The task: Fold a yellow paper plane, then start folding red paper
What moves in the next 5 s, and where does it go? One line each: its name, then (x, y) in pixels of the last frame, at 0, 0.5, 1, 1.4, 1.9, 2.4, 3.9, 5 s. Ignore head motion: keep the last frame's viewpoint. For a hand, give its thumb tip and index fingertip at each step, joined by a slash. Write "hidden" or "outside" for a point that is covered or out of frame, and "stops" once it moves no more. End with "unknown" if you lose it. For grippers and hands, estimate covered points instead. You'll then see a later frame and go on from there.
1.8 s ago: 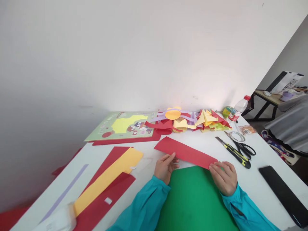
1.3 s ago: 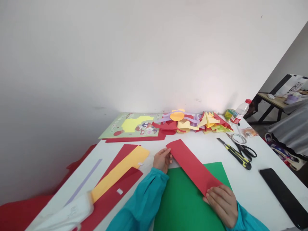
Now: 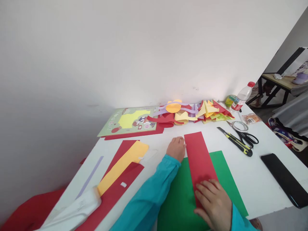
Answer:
left hand: (186, 145)/(187, 142) (191, 168)/(191, 158) (188, 150)/(189, 142) (187, 144)/(188, 136) (187, 144)/(188, 137) (189, 145)/(194, 138) (190, 162)/(192, 156) (194, 205)/(199, 192)
right hand: (190, 210)/(193, 192) (197, 187)/(195, 172) (197, 186)/(195, 172) (197, 187)/(195, 172) (201, 187)/(196, 173) (199, 145)/(200, 136) stops

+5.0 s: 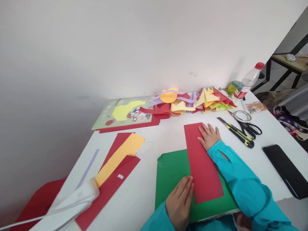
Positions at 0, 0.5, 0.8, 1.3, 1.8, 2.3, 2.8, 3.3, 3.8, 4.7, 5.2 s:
left hand: (190, 196)/(196, 184) (189, 211)/(197, 197) (191, 211)/(198, 200) (193, 214)/(198, 208) (194, 209)/(199, 199) (193, 207)/(197, 196) (193, 188)/(195, 183) (190, 168)/(193, 166) (191, 158)/(192, 156) (194, 183)/(194, 175) (196, 203)/(197, 190)

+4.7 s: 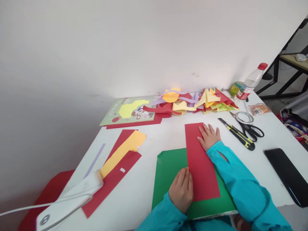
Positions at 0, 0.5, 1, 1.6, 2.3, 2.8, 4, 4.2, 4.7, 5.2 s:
left hand: (191, 182)/(192, 174) (191, 201)/(194, 189) (190, 206)/(193, 193) (193, 220)/(196, 208) (187, 212)/(192, 205) (192, 188)/(194, 187) (188, 149)/(190, 145) (188, 148)/(190, 145) (189, 149)/(190, 141) (190, 138)/(189, 131)

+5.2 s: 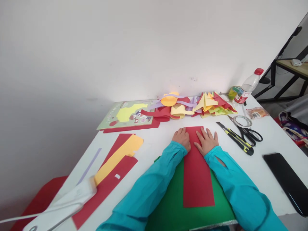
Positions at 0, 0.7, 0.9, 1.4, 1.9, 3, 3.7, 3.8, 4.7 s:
left hand: (189, 142)/(187, 135) (187, 142)/(187, 134) (187, 143)/(187, 134) (186, 142)/(187, 136) (184, 146)/(187, 143) (186, 162)/(187, 160) (186, 170)/(188, 164) (185, 173)/(188, 167) (186, 202)/(188, 192)

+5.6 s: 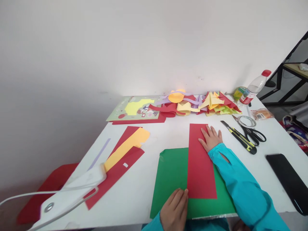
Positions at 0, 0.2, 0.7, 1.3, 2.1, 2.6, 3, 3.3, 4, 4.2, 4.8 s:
left hand: (185, 204)/(191, 197) (184, 206)/(190, 199) (186, 205)/(191, 203) (187, 206)/(190, 204) (186, 207)/(190, 207) (188, 194)/(192, 194) (188, 174)/(189, 172) (192, 163)/(190, 163) (195, 149)/(192, 145) (193, 143)/(192, 142) (194, 135)/(193, 132)

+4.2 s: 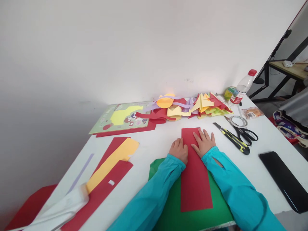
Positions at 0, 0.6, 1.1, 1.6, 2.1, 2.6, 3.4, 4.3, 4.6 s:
left hand: (186, 149)/(185, 148) (187, 140)/(186, 137) (185, 140)/(184, 137) (184, 149)/(185, 145) (182, 161)/(185, 158) (181, 176)/(184, 173) (181, 196)/(185, 188) (181, 223)/(184, 219) (181, 224)/(183, 224)

